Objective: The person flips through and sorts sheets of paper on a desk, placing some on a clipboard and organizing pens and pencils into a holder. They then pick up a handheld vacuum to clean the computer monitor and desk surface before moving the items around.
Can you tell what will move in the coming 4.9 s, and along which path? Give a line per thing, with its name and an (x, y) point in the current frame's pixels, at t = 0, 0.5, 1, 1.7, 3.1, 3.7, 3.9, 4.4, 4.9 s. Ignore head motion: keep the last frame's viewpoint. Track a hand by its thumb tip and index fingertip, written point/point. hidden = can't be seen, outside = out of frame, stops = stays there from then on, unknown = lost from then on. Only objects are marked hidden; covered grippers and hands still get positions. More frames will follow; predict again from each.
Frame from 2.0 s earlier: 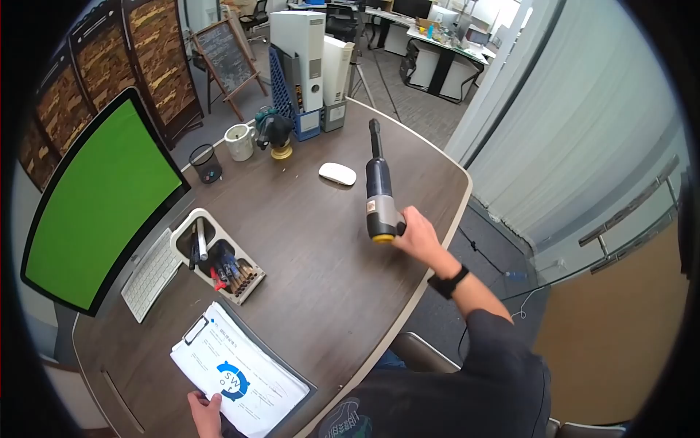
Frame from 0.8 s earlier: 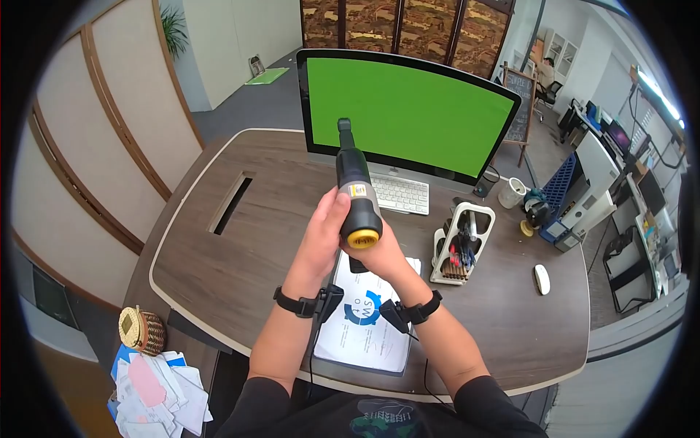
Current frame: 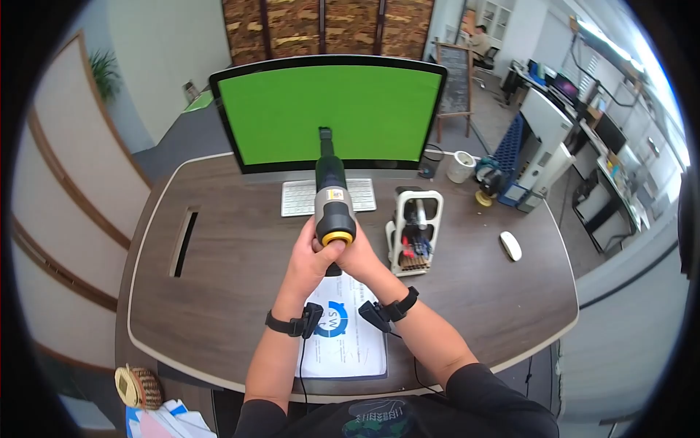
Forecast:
black and grey handheld vacuum: (332, 192) (386, 194) (418, 158) (389, 158) (306, 155) (286, 188) (259, 158) (258, 195) (309, 180)
left hand: (344, 242)/(334, 212) (397, 245)/(386, 214) (431, 212)/(418, 182) (399, 215)/(386, 184) (313, 222)/(301, 181) (291, 232)/(289, 212) (264, 218)/(257, 185) (256, 220)/(261, 212) (315, 218)/(312, 201)
right hand: (313, 247)/(325, 215) (365, 245)/(375, 220) (391, 211)/(400, 188) (365, 216)/(376, 189) (290, 226)/(297, 188) (275, 244)/(281, 218) (247, 229)/(256, 187) (250, 237)/(252, 222) (294, 231)/(307, 202)

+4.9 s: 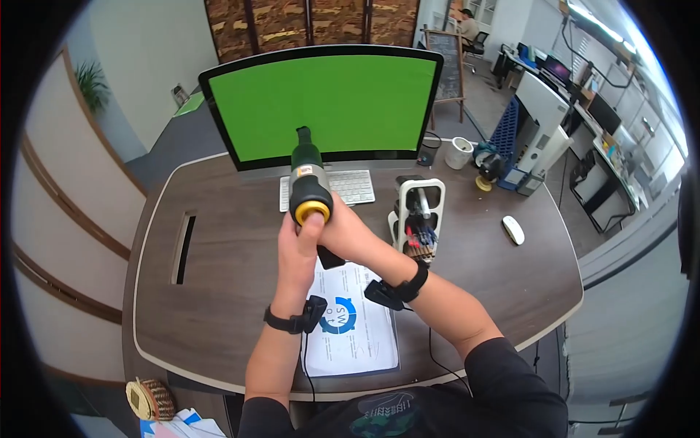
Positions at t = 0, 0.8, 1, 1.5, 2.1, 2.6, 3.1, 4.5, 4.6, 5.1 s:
black and grey handheld vacuum: (308, 175) (492, 263) (487, 263) (488, 250) stops
stack of printed paper sheets: (350, 320) (350, 320) (350, 320) (350, 320) (348, 314) (356, 335) (363, 327) (354, 321) stops
grey clipboard: (351, 320) (351, 320) (351, 320) (351, 320) (348, 314) (318, 316) (294, 306) hidden hidden hidden
cream and black pen holder: (417, 221) (417, 221) (417, 221) (417, 221) (417, 221) (417, 221) (417, 221) (417, 221) (419, 221) (358, 246)
bunch of pens and pencils: (419, 235) (419, 235) (419, 235) (419, 235) (419, 235) (419, 235) (419, 235) (419, 235) (419, 235) (363, 281)
left hand: (318, 215)/(313, 196) (334, 304)/(334, 292) (314, 315)/(313, 306) (306, 313)/(297, 303) (338, 263)/(340, 258) (310, 274)/(313, 269) (321, 326)/(324, 313) (280, 323)/(278, 316) stops
right hand: (296, 229)/(308, 198) (506, 293)/(506, 277) (504, 290)/(502, 275) (506, 282)/(502, 258) (377, 318)/(390, 311) (381, 326)/(383, 315) (401, 321)/(399, 310) (438, 242)/(437, 228) (432, 241)/(430, 227) (397, 260)/(392, 252)

